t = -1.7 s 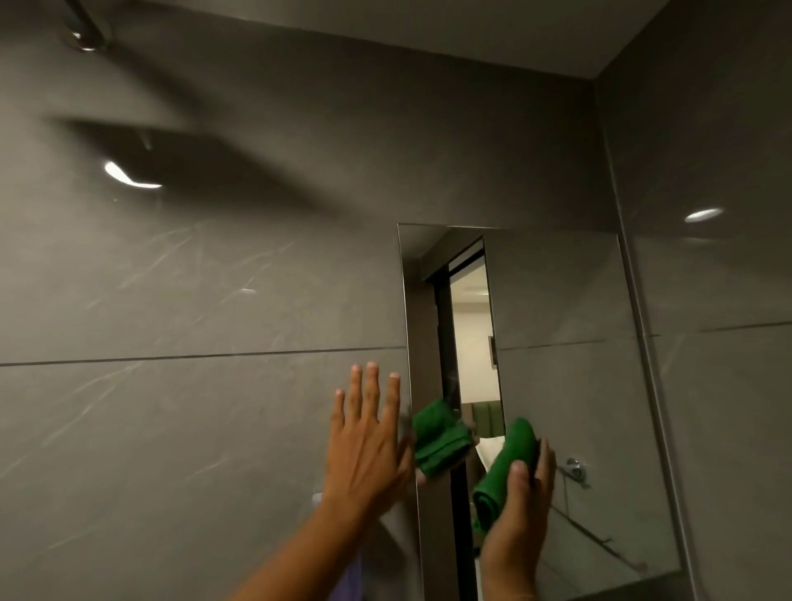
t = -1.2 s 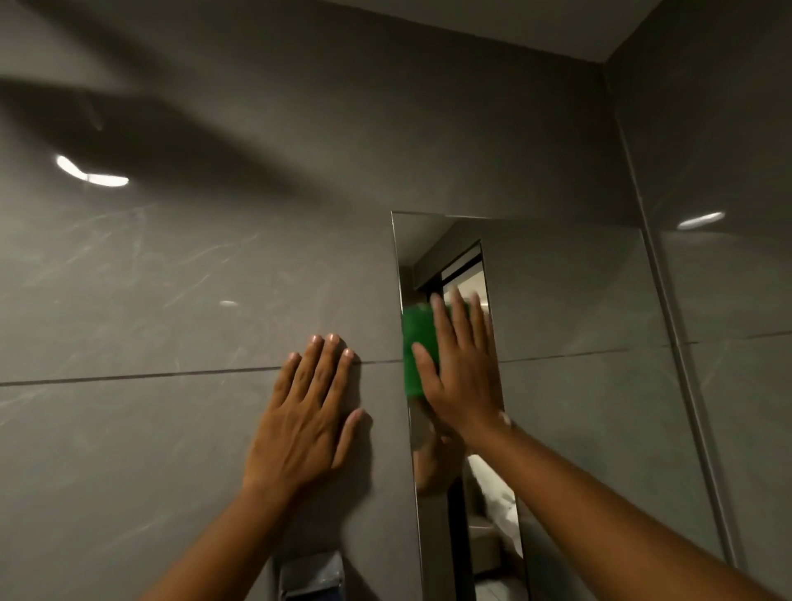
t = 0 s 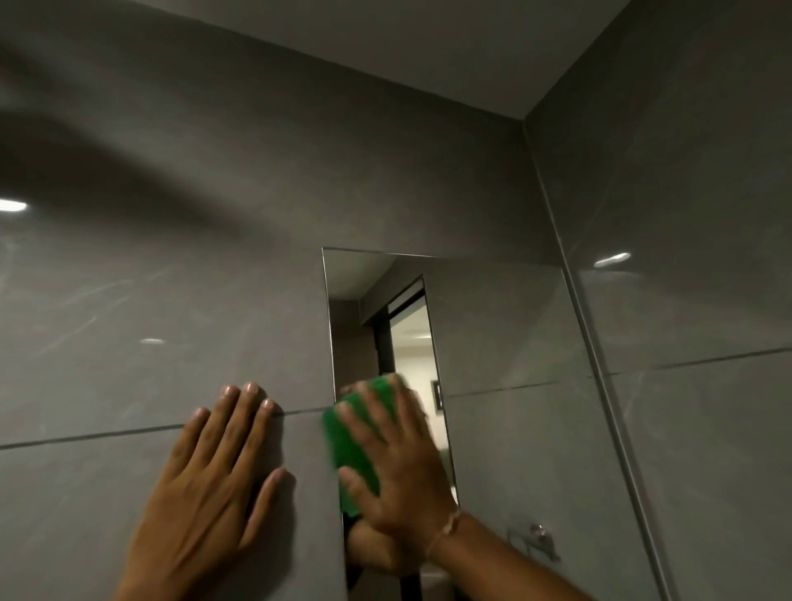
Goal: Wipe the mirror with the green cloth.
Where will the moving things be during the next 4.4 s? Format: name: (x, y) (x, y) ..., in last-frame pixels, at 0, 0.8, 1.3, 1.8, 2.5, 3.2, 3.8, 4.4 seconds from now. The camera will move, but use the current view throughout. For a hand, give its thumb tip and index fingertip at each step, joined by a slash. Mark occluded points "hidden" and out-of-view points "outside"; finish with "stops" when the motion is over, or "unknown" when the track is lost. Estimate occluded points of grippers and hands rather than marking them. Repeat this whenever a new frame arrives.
green cloth: (359, 439) (373, 303) (582, 539) (363, 432) (319, 372) (532, 585) (464, 333) (338, 449)
left hand: (279, 473)/(256, 410) (282, 468)/(254, 405) (277, 472)/(254, 400) (282, 459)/(246, 391) (290, 458)/(254, 394) (292, 460)/(256, 392) (288, 458)/(253, 392) (342, 460)/(315, 426)
right hand: (354, 455)/(354, 397) (397, 300)/(400, 261) (582, 541)/(601, 498) (344, 449)/(347, 387) (317, 402)/(301, 350) (536, 575)/(536, 531) (468, 348)/(490, 312) (313, 502)/(368, 419)

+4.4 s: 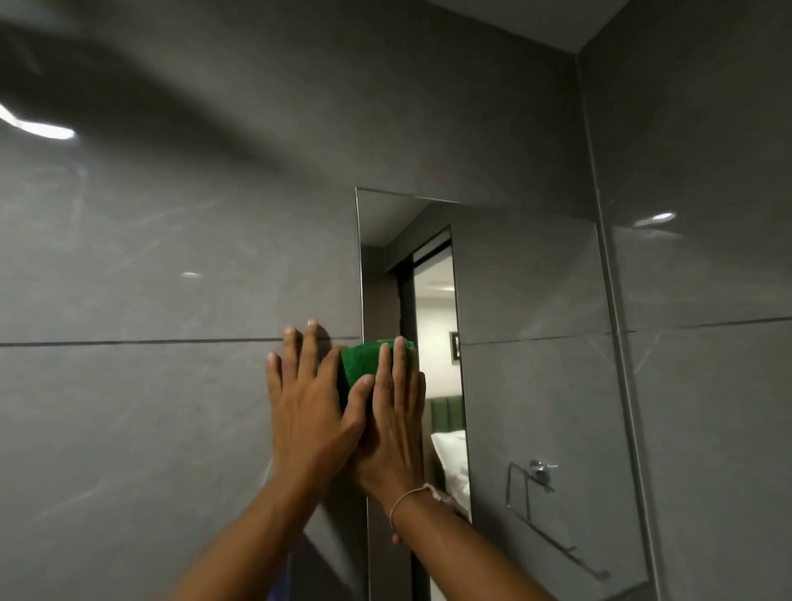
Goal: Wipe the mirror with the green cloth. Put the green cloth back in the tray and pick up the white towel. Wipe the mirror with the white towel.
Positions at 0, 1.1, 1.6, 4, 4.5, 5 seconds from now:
green cloth: (364, 371) outside hidden hidden hidden hidden
white folded towel: hidden hidden hidden hidden (416, 434) (478, 278)
right hand: (341, 411)/(391, 348) outside unknown

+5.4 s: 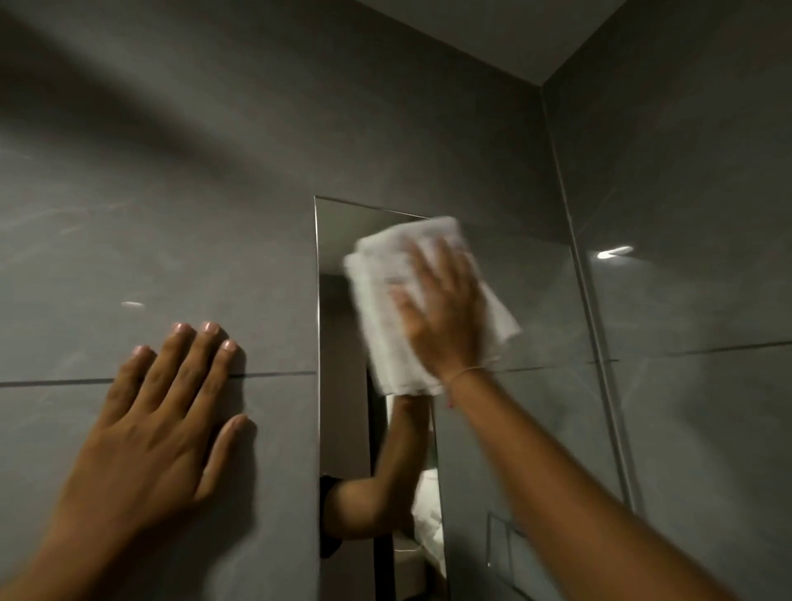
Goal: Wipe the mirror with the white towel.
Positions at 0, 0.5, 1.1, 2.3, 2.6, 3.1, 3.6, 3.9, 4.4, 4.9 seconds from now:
white folded towel: (421, 305) (367, 560) (510, 311) (519, 304) (566, 532) (378, 343) (510, 373) (344, 366) (344, 455) hidden
left hand: (235, 421)/(216, 347) (240, 425)/(217, 345) (242, 428)/(219, 344) (244, 429)/(221, 343) (244, 425)/(221, 340) (242, 423)/(216, 342) (251, 420)/(222, 344) (317, 383)/(271, 364) (302, 437)/(285, 401) unknown
right hand: (388, 282)/(404, 239) (305, 579)/(337, 487) (504, 280)/(528, 265) (492, 279)/(520, 252) (539, 521)/(572, 473) (349, 328)/(369, 278) (495, 345)/(519, 321) (331, 361)/(346, 303) (349, 428)/(408, 381) unknown

